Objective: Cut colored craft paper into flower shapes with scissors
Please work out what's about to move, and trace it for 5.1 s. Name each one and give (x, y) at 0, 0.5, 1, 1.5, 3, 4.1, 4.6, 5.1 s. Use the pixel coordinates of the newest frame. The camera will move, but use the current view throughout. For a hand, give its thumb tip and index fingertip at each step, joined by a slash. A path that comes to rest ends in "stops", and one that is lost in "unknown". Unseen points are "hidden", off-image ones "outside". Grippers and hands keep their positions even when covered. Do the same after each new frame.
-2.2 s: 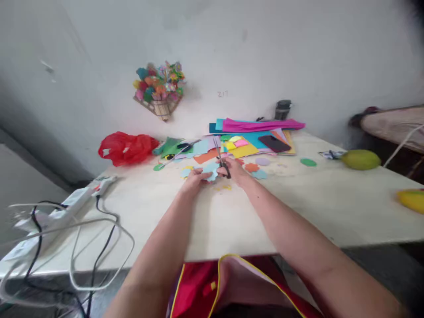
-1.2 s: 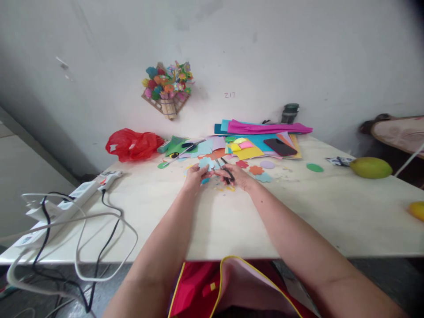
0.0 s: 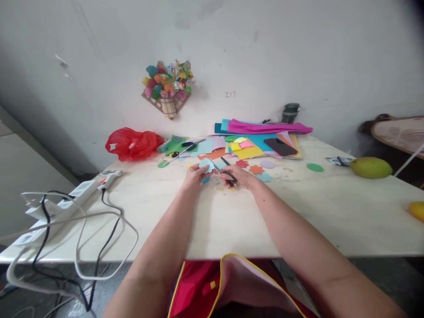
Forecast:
black-handled scissors: (222, 173) (221, 173) (221, 173) (221, 172) (221, 173) (223, 172) (223, 171) (228, 163)
light blue paper flower: (207, 165) (207, 165) (207, 165) (206, 165) (210, 169) (214, 168) (213, 169) (214, 174)
right hand: (216, 176)/(221, 178) (216, 178)/(220, 179) (216, 178)/(220, 178) (216, 176)/(220, 177) (215, 178)/(219, 177) (214, 177)/(219, 176) (215, 177)/(220, 176) (218, 168)/(224, 164)

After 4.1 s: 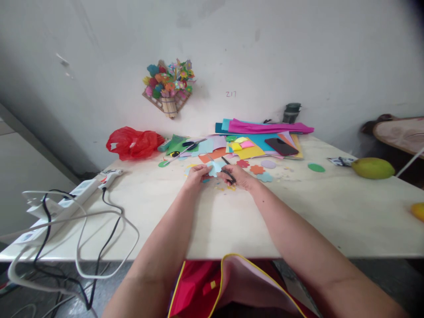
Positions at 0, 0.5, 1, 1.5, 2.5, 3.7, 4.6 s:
black-handled scissors: (223, 171) (223, 171) (228, 163) (225, 164) (225, 162) (224, 168) (223, 171)
left hand: (213, 167)/(210, 170) (213, 167)/(207, 170) (215, 172)/(209, 172) (218, 175)/(213, 175) (215, 171)/(213, 170) (212, 166)/(210, 166) (212, 166)/(209, 165)
right hand: (215, 177)/(219, 176) (215, 177)/(221, 176) (219, 168)/(224, 164) (221, 172)/(220, 165) (217, 169)/(222, 162) (217, 169)/(219, 173) (216, 176)/(222, 178)

